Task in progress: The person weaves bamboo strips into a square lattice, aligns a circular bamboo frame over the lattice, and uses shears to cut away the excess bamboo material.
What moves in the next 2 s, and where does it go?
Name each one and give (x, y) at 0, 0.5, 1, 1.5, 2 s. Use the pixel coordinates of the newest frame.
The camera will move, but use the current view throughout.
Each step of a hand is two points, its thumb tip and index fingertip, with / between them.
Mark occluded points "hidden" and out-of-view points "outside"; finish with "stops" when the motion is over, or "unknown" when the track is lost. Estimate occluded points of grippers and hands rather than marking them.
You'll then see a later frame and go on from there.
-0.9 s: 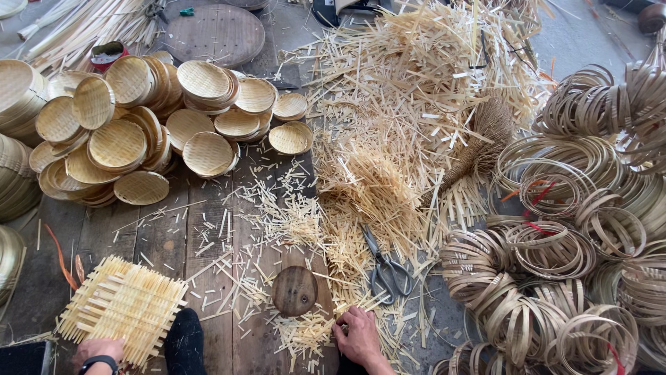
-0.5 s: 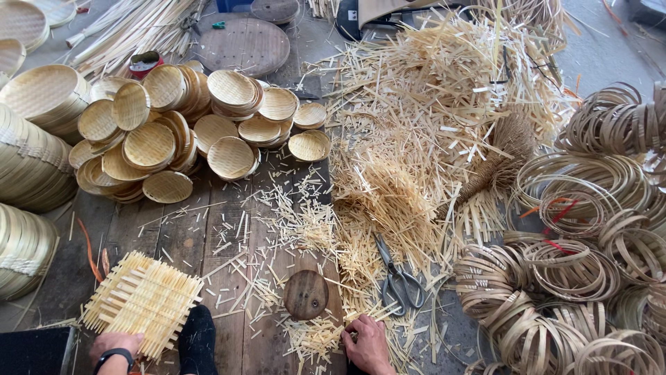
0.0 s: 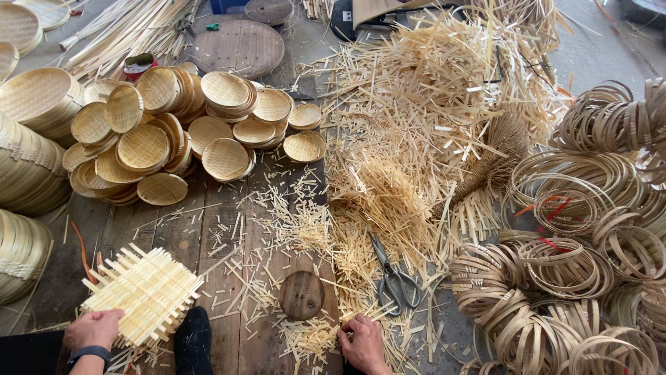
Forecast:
square woven bamboo lattice: (143, 293) (141, 303) (91, 284) (96, 272) (211, 260)
square woven bamboo lattice: hidden hidden hidden (150, 242) (118, 255)
left hand: (122, 313)/(114, 319) (117, 324)/(113, 331) (63, 300)/(52, 297) (59, 294)/(49, 293) (168, 270)/(165, 266)
right hand: (340, 333)/(345, 335) (342, 338)/(347, 339) (340, 337)/(345, 338) (341, 335)/(348, 334) (352, 306)/(351, 305)

